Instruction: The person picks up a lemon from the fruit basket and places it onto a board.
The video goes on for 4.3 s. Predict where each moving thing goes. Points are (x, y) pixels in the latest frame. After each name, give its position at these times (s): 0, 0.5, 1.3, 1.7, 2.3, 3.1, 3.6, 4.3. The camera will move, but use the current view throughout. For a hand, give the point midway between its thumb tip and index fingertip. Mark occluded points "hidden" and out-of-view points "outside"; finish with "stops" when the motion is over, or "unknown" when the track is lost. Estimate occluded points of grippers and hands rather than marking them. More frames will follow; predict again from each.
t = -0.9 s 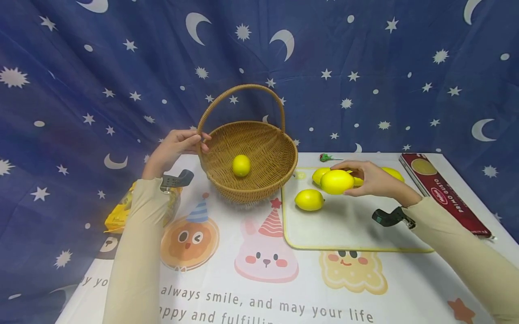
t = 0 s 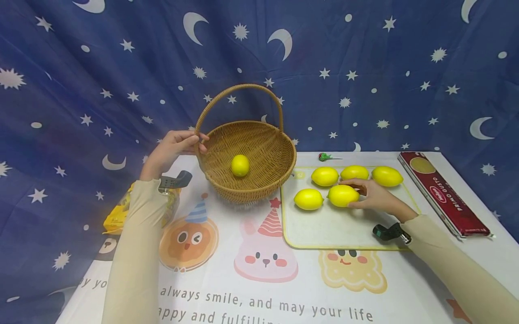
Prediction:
right hand: (341, 195) (340, 194) (338, 194) (338, 193) (340, 192) (324, 148) (269, 135) (235, 150)

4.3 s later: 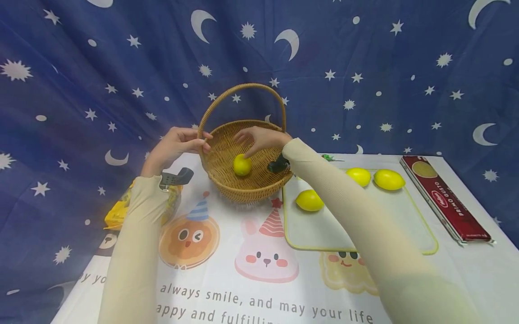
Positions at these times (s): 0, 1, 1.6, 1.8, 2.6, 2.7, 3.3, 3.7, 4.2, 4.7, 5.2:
yellow lemon: (242, 165) (243, 167) (246, 176) (247, 178) (241, 178) (241, 178) (244, 180) (239, 176) (234, 163) (233, 148) (245, 143)
right hand: (238, 149) (242, 164) (246, 173) (246, 175) (240, 177) (238, 177) (243, 180) (240, 175) (235, 163) (234, 149) (246, 143)

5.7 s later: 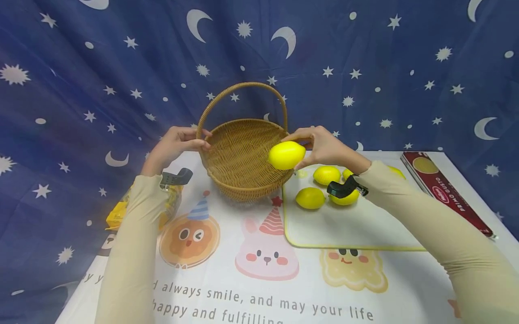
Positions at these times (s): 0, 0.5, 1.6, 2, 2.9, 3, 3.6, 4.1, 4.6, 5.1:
yellow lemon: (286, 155) (341, 164) (384, 194) (382, 196) (382, 194) stops
right hand: (287, 156) (340, 164) (383, 195) (380, 196) (380, 194) (379, 194) stops

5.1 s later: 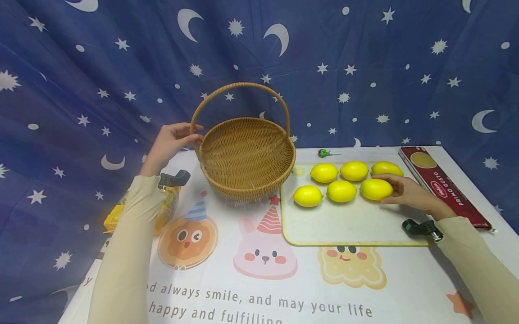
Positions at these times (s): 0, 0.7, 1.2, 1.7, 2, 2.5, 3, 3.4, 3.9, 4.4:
right hand: (373, 190) (374, 190) (372, 189) (372, 189) (372, 189) (373, 191) (373, 189) (374, 189) (374, 188) (379, 180)

